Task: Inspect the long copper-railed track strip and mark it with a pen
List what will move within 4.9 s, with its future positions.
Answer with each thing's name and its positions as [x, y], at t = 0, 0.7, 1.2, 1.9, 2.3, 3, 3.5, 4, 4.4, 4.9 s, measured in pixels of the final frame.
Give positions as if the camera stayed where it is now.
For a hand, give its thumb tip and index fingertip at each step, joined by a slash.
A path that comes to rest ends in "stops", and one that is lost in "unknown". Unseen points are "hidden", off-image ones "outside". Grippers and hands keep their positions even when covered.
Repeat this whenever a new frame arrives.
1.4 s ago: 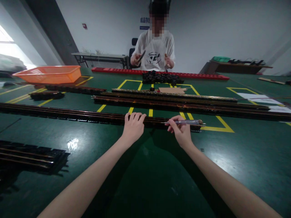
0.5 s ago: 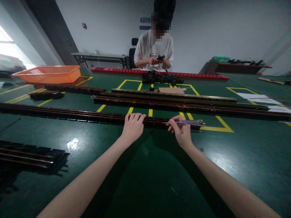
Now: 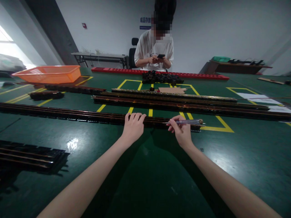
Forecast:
long black copper-railed track strip: [96, 117] [94, 117] [94, 117] [93, 117] [93, 117] [89, 117] stops
left hand: [141, 122]/[145, 116] [139, 122]/[145, 116] [140, 122]/[145, 116] [149, 124]/[144, 117] [148, 123]/[144, 117] [143, 122]/[144, 116] [141, 121]/[144, 116] stops

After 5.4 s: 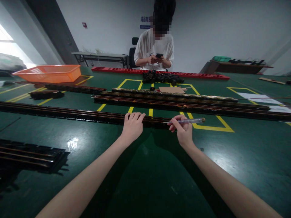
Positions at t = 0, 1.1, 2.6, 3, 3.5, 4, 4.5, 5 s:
long black copper-railed track strip: [87, 116] [86, 115] [84, 115] [83, 115] stops

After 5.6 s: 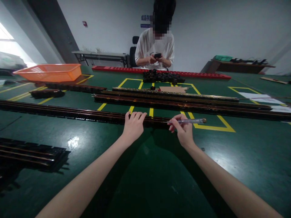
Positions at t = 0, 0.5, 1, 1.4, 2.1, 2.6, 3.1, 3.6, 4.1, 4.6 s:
long black copper-railed track strip: [81, 114] [80, 114] [80, 114] [80, 114] [77, 114] [76, 114] stops
left hand: [140, 121]/[146, 114] [138, 121]/[144, 115] [143, 121]/[145, 115] [148, 122]/[145, 116] [146, 121]/[146, 115] [144, 120]/[146, 115] stops

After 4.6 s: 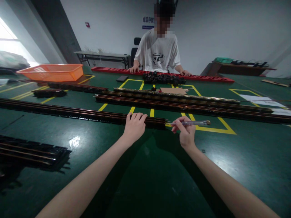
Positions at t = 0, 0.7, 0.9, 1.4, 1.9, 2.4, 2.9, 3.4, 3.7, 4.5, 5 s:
long black copper-railed track strip: [76, 113] [75, 113] [75, 112] [75, 112] [78, 112] [81, 113] [86, 114] [89, 114] [89, 115] [101, 116] [103, 117]
clear purple pen-shaped tool: [191, 123] [184, 129] [166, 129] [163, 126] [165, 127] [163, 128] [167, 126] stops
right hand: [175, 120]/[175, 123] [173, 118]/[170, 118] [162, 122]/[163, 123] [163, 125]/[162, 122] [169, 124]/[164, 124] [163, 125]/[161, 123] [171, 125]/[167, 123] [164, 125]/[165, 123] [164, 125]/[164, 122] [167, 127]/[168, 123] [166, 125]/[165, 123]

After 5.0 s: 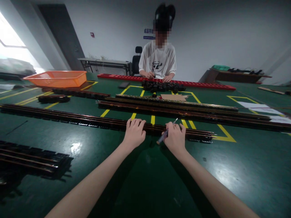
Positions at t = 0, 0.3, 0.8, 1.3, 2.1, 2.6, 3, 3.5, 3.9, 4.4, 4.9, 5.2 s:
long black copper-railed track strip: [105, 123] [112, 124] [113, 124] [114, 125] [124, 125] [123, 125] [130, 125] [134, 126] [133, 126] [141, 127] stops
right hand: [167, 131]/[166, 130] [172, 132]/[167, 131] [167, 134]/[168, 131] [166, 132]/[166, 130] [172, 134]/[169, 131] [165, 132]/[167, 131] [171, 133]/[168, 131] [169, 134]/[169, 131] [165, 132]/[167, 130] [173, 133]/[169, 130] [166, 133]/[168, 130] [165, 132]/[168, 129]

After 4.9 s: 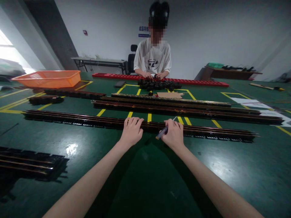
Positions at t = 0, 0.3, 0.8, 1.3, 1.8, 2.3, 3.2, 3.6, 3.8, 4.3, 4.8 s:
long black copper-railed track strip: [138, 125] [138, 126] [138, 125] [137, 127] [138, 126] [142, 126] [155, 127] [160, 128] [161, 129] [165, 129] [167, 129]

